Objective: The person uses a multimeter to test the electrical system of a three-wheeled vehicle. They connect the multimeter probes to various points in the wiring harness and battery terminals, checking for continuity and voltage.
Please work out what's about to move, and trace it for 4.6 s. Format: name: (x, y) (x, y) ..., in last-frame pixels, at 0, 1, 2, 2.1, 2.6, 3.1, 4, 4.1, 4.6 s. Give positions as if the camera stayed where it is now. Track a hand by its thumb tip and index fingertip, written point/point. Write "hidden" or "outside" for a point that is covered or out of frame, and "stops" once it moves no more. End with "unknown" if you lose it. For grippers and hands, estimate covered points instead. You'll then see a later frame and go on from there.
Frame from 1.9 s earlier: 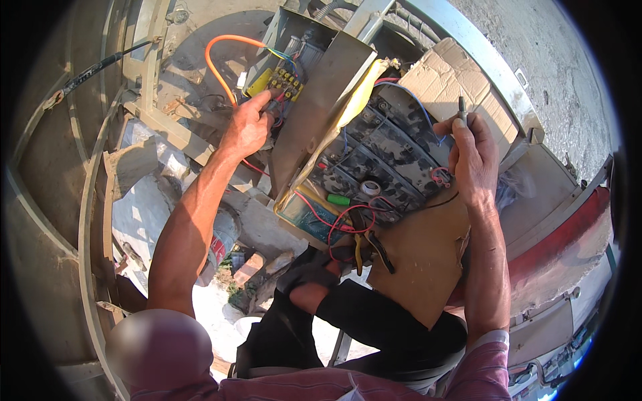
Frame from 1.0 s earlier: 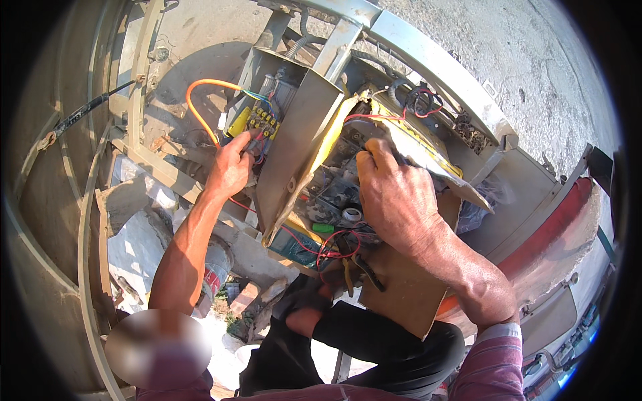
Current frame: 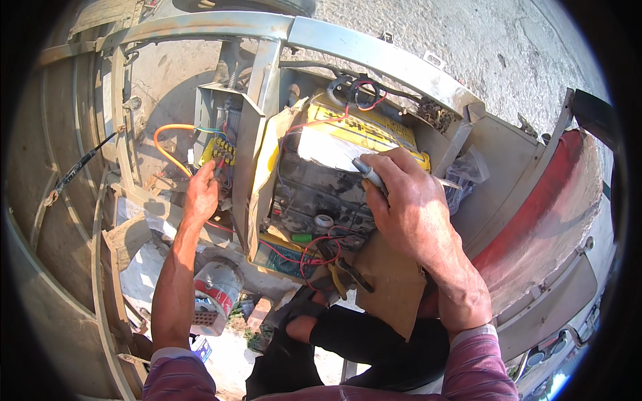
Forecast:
black multimeter probe: (371, 175) (364, 195) (320, 175) (319, 175) (317, 177) (337, 197) (368, 229) stops
right hand: (372, 189)/(371, 163) (358, 209)/(344, 193) (322, 185)/(319, 165) (321, 186)/(317, 166) (322, 183)/(315, 168) (319, 186)/(314, 169) (372, 216)/(366, 220) stops

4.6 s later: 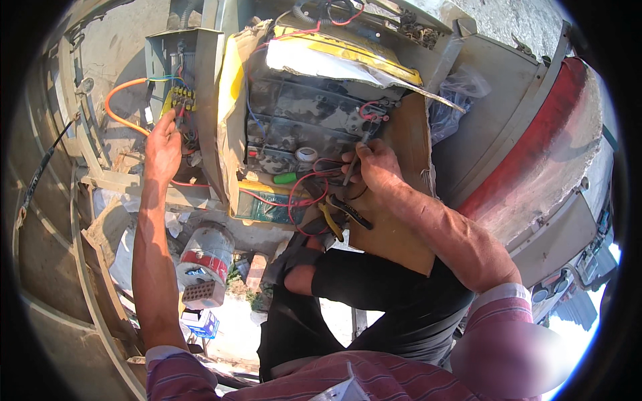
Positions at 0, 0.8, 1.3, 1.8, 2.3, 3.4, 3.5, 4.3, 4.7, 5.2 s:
red multimeter probe: (177, 119) (176, 121) (176, 121) (177, 123) (183, 119) (166, 123) (167, 125) (176, 150) (177, 156) (207, 234)
black multimeter probe: (354, 160) (351, 156) (367, 139) (366, 138) (378, 133) (379, 132) (378, 133) (373, 136) (372, 137) (368, 137)
left hand: (173, 133)/(172, 111) (171, 133)/(171, 111) (172, 133)/(172, 111) (174, 132)/(174, 109) (181, 128)/(179, 105) (171, 128)/(168, 111) (172, 129)/(169, 112) (177, 159)/(173, 137) (179, 162)/(175, 141) (218, 225)/(218, 211)
right hand: (358, 143)/(354, 150) (352, 138)/(348, 145) (369, 125)/(362, 131) (370, 123)/(363, 129) (375, 120)/(371, 123) (377, 118)/(373, 120) (378, 118)/(373, 120) (370, 121)/(366, 123) (370, 121)/(366, 122) (369, 124)/(364, 126)

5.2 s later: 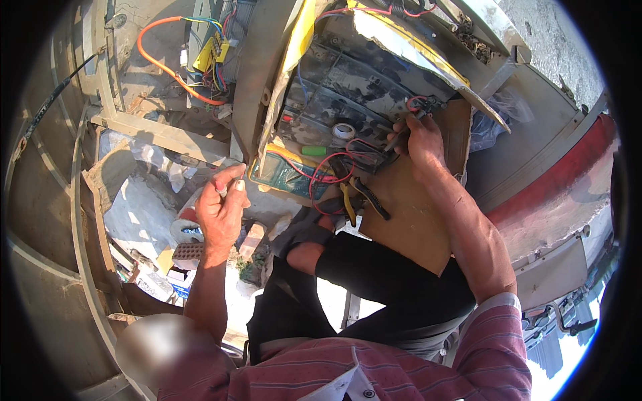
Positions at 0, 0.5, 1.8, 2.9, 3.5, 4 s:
red multimeter probe: (224, 192) (258, 200) (333, 166) (345, 186) (301, 135) (396, 79)
black multimeter probe: (405, 129) (396, 128) (324, 285) (323, 264) (321, 237) (347, 189)
cardboard battery cover flap: (416, 50) (416, 50) (416, 50) (416, 50) (416, 50) (443, 55)
left hand: (238, 185)/(240, 170) (272, 198)/(277, 186) (341, 171)/(337, 164) (349, 192)/(352, 177) (318, 137)/(319, 134) (404, 92)/(396, 44)
right hand: (409, 117)/(404, 118) (402, 113)/(394, 116) (343, 292)/(346, 284) (346, 269)/(338, 269) (337, 249)/(332, 246) (344, 203)/(336, 206)

